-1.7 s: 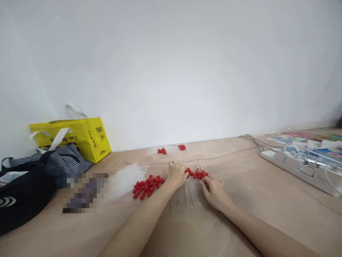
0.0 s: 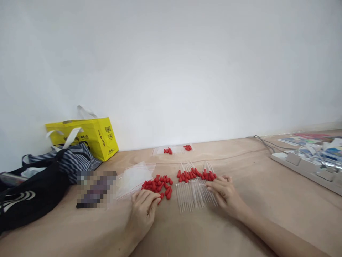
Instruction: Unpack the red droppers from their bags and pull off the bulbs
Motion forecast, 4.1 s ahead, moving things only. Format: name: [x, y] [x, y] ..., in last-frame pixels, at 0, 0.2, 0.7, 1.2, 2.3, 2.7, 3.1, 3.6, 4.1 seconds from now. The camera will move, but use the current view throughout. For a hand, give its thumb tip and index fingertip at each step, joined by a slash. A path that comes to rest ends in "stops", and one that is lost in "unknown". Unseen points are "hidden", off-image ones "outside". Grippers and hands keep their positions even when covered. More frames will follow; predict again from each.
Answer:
red rubber dropper bulb: [161, 197] [151, 183] [147, 178] hidden hidden hidden hidden hidden hidden
clear glass dropper tube: [206, 186] [208, 183] [214, 190] hidden hidden hidden hidden hidden hidden
red rubber dropper bulb: hidden hidden hidden hidden [180, 197] [181, 199] [183, 204] [172, 199] [154, 170]
clear glass dropper tube: hidden hidden hidden hidden [193, 193] [191, 199] [190, 203] [207, 184] [215, 185]
left hand: [160, 197]/[163, 199] [151, 186]/[154, 182] [150, 180]/[150, 178] [168, 179]/[170, 181] [177, 198]/[180, 192] [177, 200]/[182, 198] [182, 202]/[184, 204] [169, 198]/[174, 199] [152, 172]/[152, 170]
right hand: [208, 188]/[202, 190] [211, 183]/[204, 183] [220, 188]/[214, 187] [213, 187]/[210, 189] [198, 195]/[193, 186] [190, 201]/[187, 199] [194, 202]/[189, 204] [208, 186]/[203, 187] [220, 184]/[213, 184]

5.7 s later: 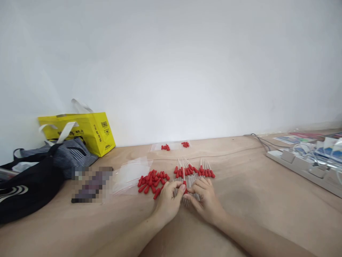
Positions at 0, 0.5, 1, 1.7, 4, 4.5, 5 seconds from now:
red rubber dropper bulb: [185, 186] [175, 197] [177, 203] [144, 177] hidden hidden hidden
clear glass dropper tube: [184, 173] [185, 195] [185, 202] [210, 175] hidden hidden hidden
red rubber dropper bulb: hidden hidden hidden hidden [215, 164] [184, 186] [175, 192]
clear glass dropper tube: hidden hidden hidden hidden [210, 156] [195, 182] [188, 190]
left hand: [183, 186]/[186, 190] [176, 198]/[176, 199] [176, 202]/[176, 207] [147, 178]/[148, 174] [213, 195]/[213, 189] [180, 201]/[182, 186] [175, 192]/[178, 193]
right hand: [187, 192]/[189, 196] [186, 195]/[181, 191] [190, 199]/[186, 203] [212, 177]/[205, 173] [208, 158]/[209, 157] [191, 182]/[192, 183] [192, 191]/[191, 190]

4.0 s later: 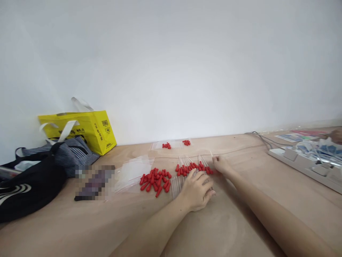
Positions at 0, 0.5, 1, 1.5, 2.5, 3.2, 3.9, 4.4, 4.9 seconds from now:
red rubber dropper bulb: [216, 162] [186, 185] [177, 190] [179, 199] [171, 194] [144, 170] [142, 175] hidden hidden
clear glass dropper tube: [212, 154] [197, 180] [190, 188] [187, 199] [197, 188] [209, 177] [207, 182] hidden hidden
left hand: [214, 193]/[215, 187] [182, 199]/[184, 185] [177, 190]/[180, 191] [180, 197]/[180, 201] [172, 194]/[174, 198] [144, 172]/[144, 171] [142, 170]/[145, 170] [139, 168]/[141, 166] [152, 173]/[154, 170]
right hand: [210, 157]/[210, 155] [193, 180]/[194, 181] [194, 189]/[193, 188] [189, 196]/[187, 199] [198, 187]/[195, 191] [215, 178]/[210, 177] [212, 178]/[209, 180] [211, 168]/[213, 172] [210, 163]/[212, 172]

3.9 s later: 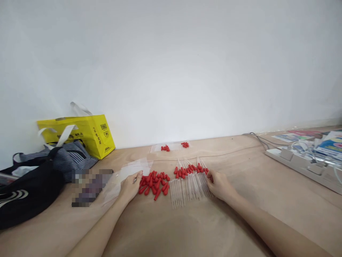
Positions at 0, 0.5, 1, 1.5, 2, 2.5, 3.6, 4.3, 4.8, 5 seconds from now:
red rubber dropper bulb: [207, 172] [208, 172] [209, 167] [181, 197] [169, 186] [169, 186] [180, 195] [180, 203] [174, 199] [166, 191]
clear glass dropper tube: hidden [204, 162] [206, 158] [182, 183] [169, 171] [171, 173] [188, 194] [187, 202] [191, 197] [192, 180]
left hand: [141, 173]/[144, 173] [138, 172]/[140, 170] [151, 176]/[153, 173] [179, 189]/[182, 196] [171, 187]/[171, 192] [173, 187]/[171, 192] [181, 197]/[180, 198] [176, 201]/[177, 209] [172, 199]/[174, 205] [162, 192]/[168, 188]
right hand: [211, 180]/[207, 182] [209, 170]/[212, 174] [209, 165]/[211, 174] [184, 195]/[185, 201] [208, 180]/[213, 186] [213, 183]/[220, 189] [190, 194]/[184, 194] [190, 200]/[188, 203] [194, 196]/[191, 198] [198, 186]/[189, 182]

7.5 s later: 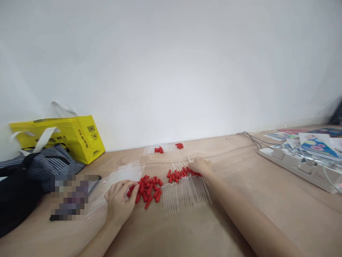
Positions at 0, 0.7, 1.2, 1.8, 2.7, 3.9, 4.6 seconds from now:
red rubber dropper bulb: [197, 172] [177, 200] [171, 200] [174, 210] [159, 201] [128, 186] hidden
clear glass dropper tube: [191, 161] [195, 190] [186, 194] [183, 208] [192, 196] [179, 194] hidden
left hand: [136, 185]/[136, 186] [172, 204]/[172, 187] [170, 200]/[173, 200] [174, 209]/[172, 213] [158, 201]/[162, 201] [127, 182]/[128, 184] [139, 184]/[139, 182]
right hand: [191, 165]/[193, 167] [183, 197]/[186, 196] [189, 195]/[189, 191] [185, 206]/[184, 209] [195, 197]/[191, 201] [180, 190]/[177, 192] unknown

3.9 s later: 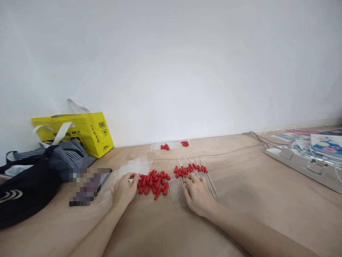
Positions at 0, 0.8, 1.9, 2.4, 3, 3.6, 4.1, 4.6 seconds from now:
red rubber dropper bulb: [206, 170] hidden [181, 196] [179, 197] [181, 202] [161, 181] [134, 177] [134, 182]
clear glass dropper tube: [202, 161] hidden [193, 190] [187, 195] [188, 202] [197, 177] [188, 183] [185, 189]
left hand: [137, 174]/[137, 177] [148, 177]/[148, 175] [184, 199]/[184, 191] [182, 198]/[182, 195] [179, 201]/[176, 209] [158, 183]/[162, 178] [136, 176]/[132, 179] [130, 174]/[131, 180]

